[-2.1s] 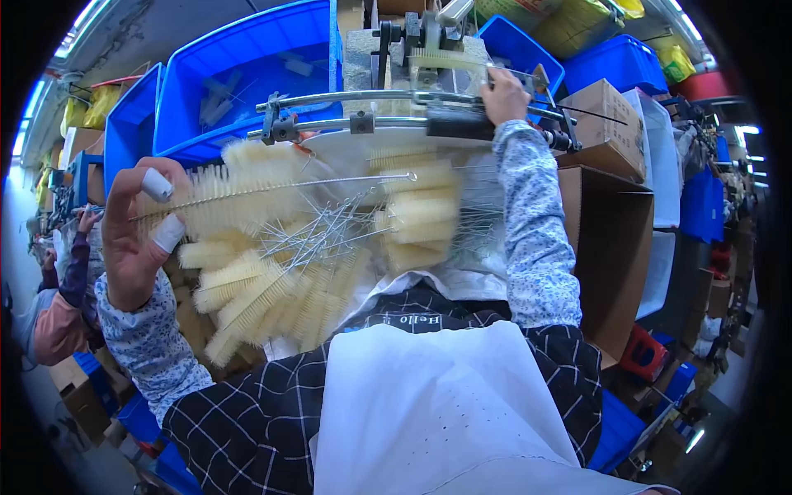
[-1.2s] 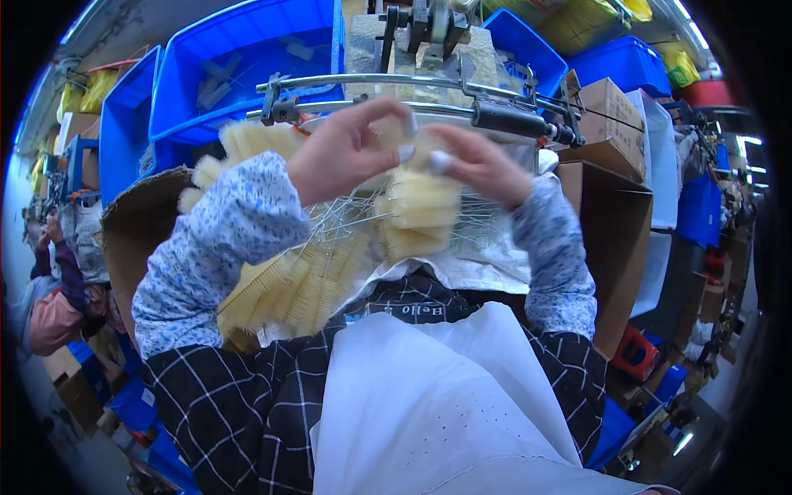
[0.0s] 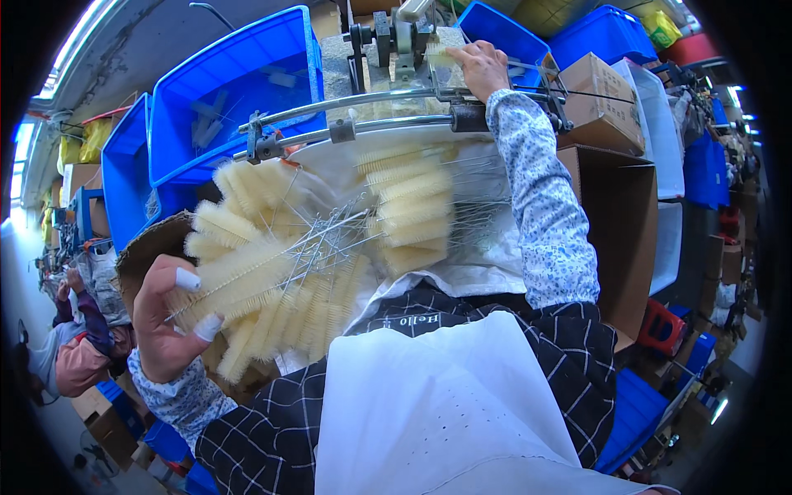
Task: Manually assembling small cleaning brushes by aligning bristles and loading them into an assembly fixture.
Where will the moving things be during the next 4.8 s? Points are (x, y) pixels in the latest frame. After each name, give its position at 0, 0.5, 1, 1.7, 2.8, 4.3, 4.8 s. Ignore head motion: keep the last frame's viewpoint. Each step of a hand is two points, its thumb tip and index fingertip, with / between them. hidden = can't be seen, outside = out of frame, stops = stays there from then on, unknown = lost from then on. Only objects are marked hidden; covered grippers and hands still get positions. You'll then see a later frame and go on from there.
sliding metal carriage with black grip: (478, 115) (475, 114) (378, 123) (490, 111) (474, 114) (400, 118) (492, 114)
cream bristle brush with wire handle: (454, 57) (462, 56) (383, 58) (468, 52) (434, 261) stops
cream bristle brush with wire handle: (247, 275) (243, 270) (249, 260) (271, 241) (451, 64) (389, 56) (470, 55)
cream bristle brush with wire handle: hidden hidden hidden hidden (245, 297) (244, 308) (258, 284)
left hand: (219, 322)/(188, 279) (206, 324)/(170, 260) (207, 317)/(176, 253) (212, 293)/(194, 255) (290, 343)/(280, 301) (212, 347)/(214, 298) (202, 314)/(194, 277)
right hand: (468, 65)/(449, 52) (492, 78)/(500, 58) (416, 73)/(418, 58) (515, 57)/(515, 50) (473, 76)/(461, 60) (423, 73)/(426, 57) (515, 62)/(516, 52)

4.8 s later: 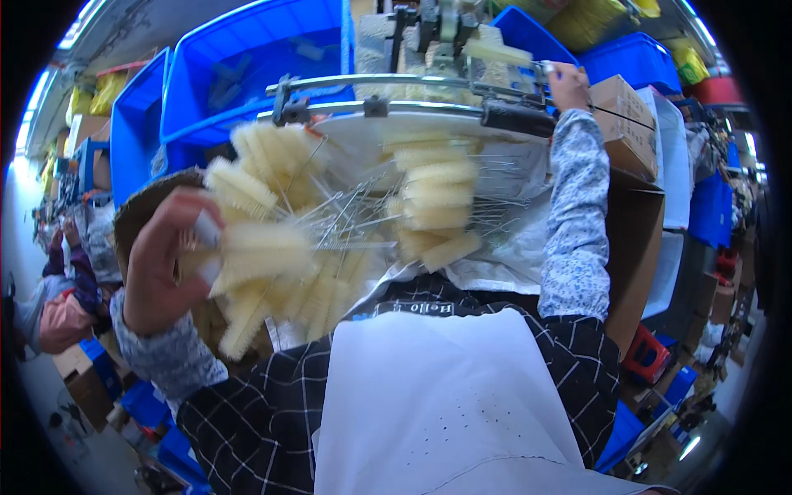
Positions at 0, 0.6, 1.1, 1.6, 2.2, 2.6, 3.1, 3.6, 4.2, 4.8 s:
sliding metal carriage with black grip: (519, 115) (513, 115) (513, 115) (513, 115) (508, 112) (434, 104) (500, 109) (513, 116) stops
cream bristle brush with wire handle: (506, 54) (451, 275) stops
cream bristle brush with wire handle: (272, 251) (398, 222) (498, 67) (497, 61) (498, 54) (428, 42) (490, 51) (546, 76) hidden hidden
cream bristle brush with wire handle: hidden hidden (259, 266) (257, 259) (235, 249) (227, 247) (241, 238) (324, 199) (482, 73) (491, 62)
left hand: (209, 278)/(207, 235) (340, 237)/(358, 179) (252, 296)/(250, 238) (219, 290)/(226, 251) (193, 289)/(170, 229) (140, 267)/(150, 212) (164, 262)/(154, 225) (220, 216)/(243, 146) (275, 271)/(266, 208) (214, 281)/(210, 249)
right hand: (549, 70)/(551, 59) (529, 230)/(496, 181) (521, 83)/(513, 66) (517, 77)/(506, 61) (524, 77)/(534, 61) (459, 63)/(466, 49) (517, 75)/(524, 59) (596, 106)/(592, 96) (505, 90)/(493, 78) (510, 77)/(502, 62)

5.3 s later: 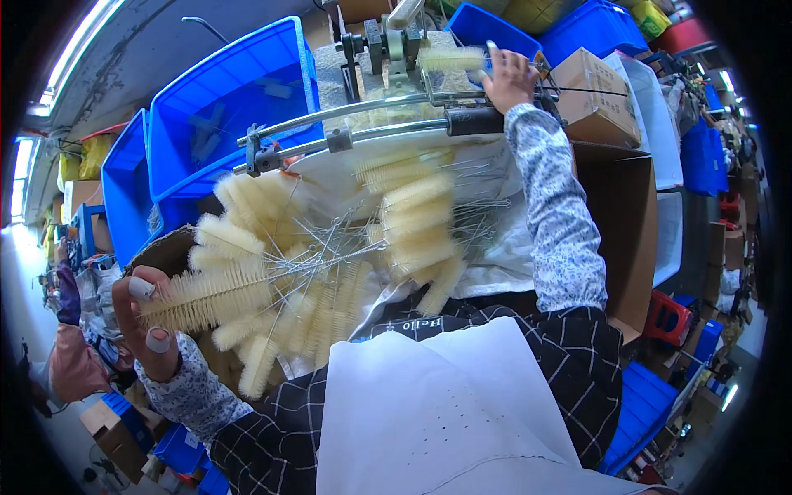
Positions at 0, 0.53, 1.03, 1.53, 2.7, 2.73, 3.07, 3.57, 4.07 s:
sliding metal carriage with black grip: (476, 118) (412, 122) (438, 118) (493, 114) (470, 117) (470, 117) (470, 117) (466, 117) (386, 127)
cream bristle brush with wire handle: (459, 59) (399, 61) (424, 57) (477, 56) (425, 254) stops
cream bristle brush with wire handle: (229, 292) (223, 289) (225, 277) (274, 222) (448, 67) (448, 67) (443, 57) (451, 58) (380, 64)
cream bristle brush with wire handle: hidden hidden hidden hidden (236, 251) (233, 250) (191, 239) (190, 235) (201, 220)
left hand: (160, 335)/(141, 285) (157, 325)/(145, 266) (163, 317)/(143, 277) (186, 239)/(179, 215) (202, 253)/(199, 229) (195, 253)/(191, 229) (128, 254)/(115, 226) (126, 262)/(109, 229) (134, 245)/(116, 214)
right hand: (484, 73)/(492, 48) (438, 78)/(441, 59) (457, 76)/(459, 58) (526, 65)/(521, 60) (475, 77)/(462, 63) (475, 77)/(461, 62) (465, 65)/(451, 53) (479, 76)/(485, 58) (410, 78)/(414, 61)

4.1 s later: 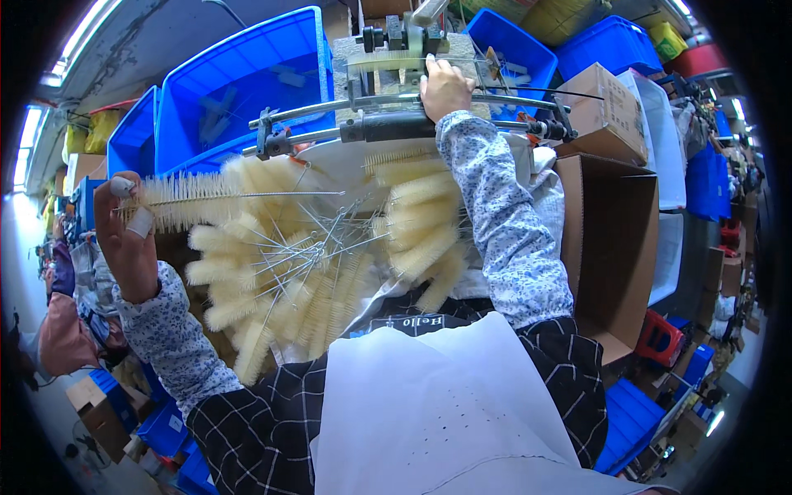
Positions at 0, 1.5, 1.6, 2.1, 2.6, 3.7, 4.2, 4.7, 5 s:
sliding metal carriage with black grip: (398, 124) (487, 122) (487, 122) (487, 122) (492, 121) (489, 120) stops
cream bristle brush with wire handle: (397, 61) (428, 230) stops
cream bristle brush with wire handle: (208, 199) (460, 70) (465, 72) (464, 70) (477, 62) (477, 62) (501, 85) (421, 156) (421, 156)
cream bristle brush with wire handle: hidden (243, 227) (244, 227) (211, 229) (182, 216) (193, 207) (294, 176) (465, 73) (466, 73)
left hand: (137, 219)/(122, 185) (238, 195)/(222, 158) (217, 211)/(214, 195) (164, 219)/(162, 198) (122, 230)/(108, 196) (115, 226)/(110, 180) (213, 137)/(240, 104) (256, 135)/(246, 114) (233, 163)/(232, 162)
right hand: (427, 77)/(432, 61) (472, 91)/(463, 77) (488, 85)/(475, 69) (485, 80)/(472, 64) (508, 85)/(518, 62) (507, 82)/(510, 65) (549, 105)/(541, 99) (487, 90)/(475, 75) (487, 87)/(476, 70)

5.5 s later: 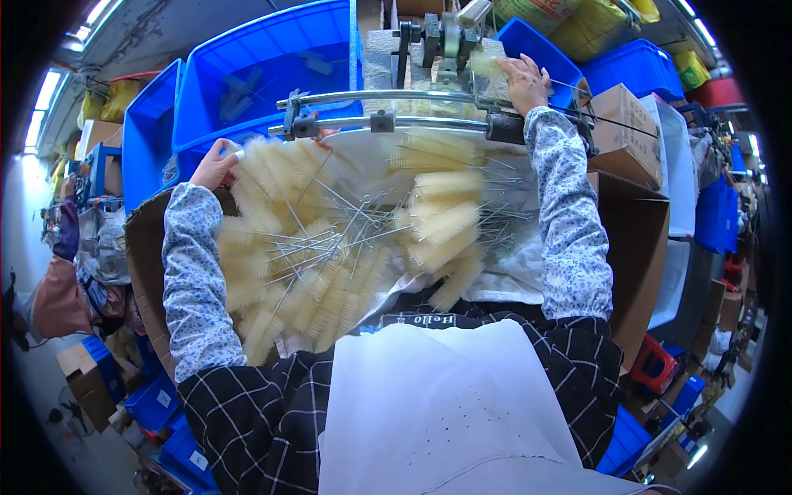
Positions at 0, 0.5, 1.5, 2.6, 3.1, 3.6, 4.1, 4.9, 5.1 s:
sliding metal carriage with black grip: (511, 126) (511, 126) (516, 129) (511, 129) (511, 129) (511, 129) (504, 126) (490, 123) (522, 129)
cream bristle brush with wire handle: (254, 188) (238, 185) (175, 152) (501, 80) (491, 77) (492, 66) (495, 68) (477, 63) (510, 69)
cream bristle brush with wire handle: hidden hidden hidden (257, 199) (256, 203) (249, 202) (215, 154) (212, 173) (233, 143)
left hand: (240, 155)/(234, 149) (200, 144)/(195, 138) (105, 157)/(109, 137) (248, 163)/(234, 143) (253, 174)/(248, 162) (231, 172)/(231, 168) (155, 175)/(150, 155) (123, 193)/(127, 143) (146, 151)/(154, 116)
right hand: (511, 78)/(496, 61) (530, 93)/(539, 76) (533, 93)/(538, 80) (519, 94)/(509, 78) (511, 88)/(500, 73) (508, 75)/(494, 58) (522, 92)/(529, 76) (511, 88)/(515, 72) (548, 83)/(548, 78)

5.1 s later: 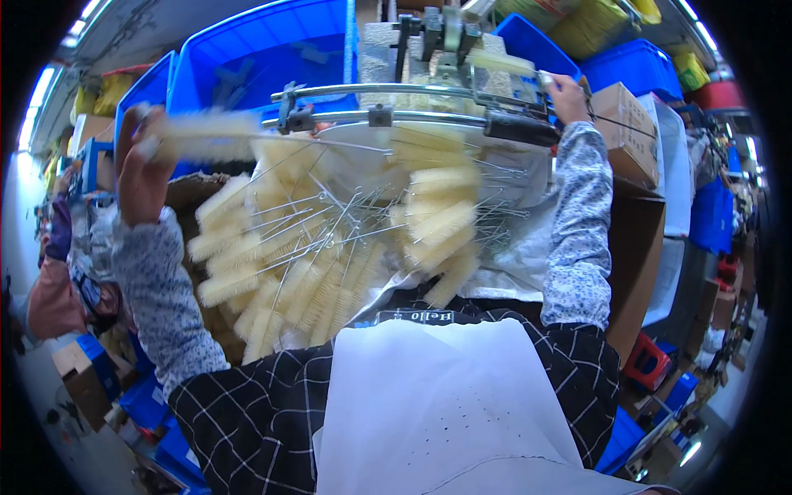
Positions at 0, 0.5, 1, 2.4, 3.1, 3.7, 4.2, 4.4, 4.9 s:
sliding metal carriage with black grip: (520, 125) (515, 124) (515, 124) (512, 124) (437, 116) (525, 125) stops
cream bristle brush with wire handle: (509, 64) (473, 122) hidden hidden hidden hidden hidden hidden hidden
cream bristle brush with wire handle: (225, 136) (390, 131) (501, 75) (504, 66) (434, 54) (513, 65) (472, 116) (443, 152) (443, 152)
cream bristle brush with wire handle: hidden hidden (230, 197) (183, 165) (207, 152) (247, 127) (421, 133) (449, 100) (489, 69)
left hand: (136, 147)/(144, 109) (316, 95)/(328, 68) (228, 208)/(217, 162) (102, 178)/(105, 146) (113, 163)/(120, 125) (156, 120)/(173, 89) (383, 126)/(380, 94) (335, 137)/(334, 89) (265, 142)/(260, 140)
right hand: (547, 79)/(547, 74) (541, 119)/(528, 103) (519, 89)/(511, 72) (528, 91)/(538, 75) (464, 75)/(471, 59) (558, 82)/(557, 73) (452, 143)/(430, 133) (459, 114)/(449, 100) (508, 86)/(499, 69)

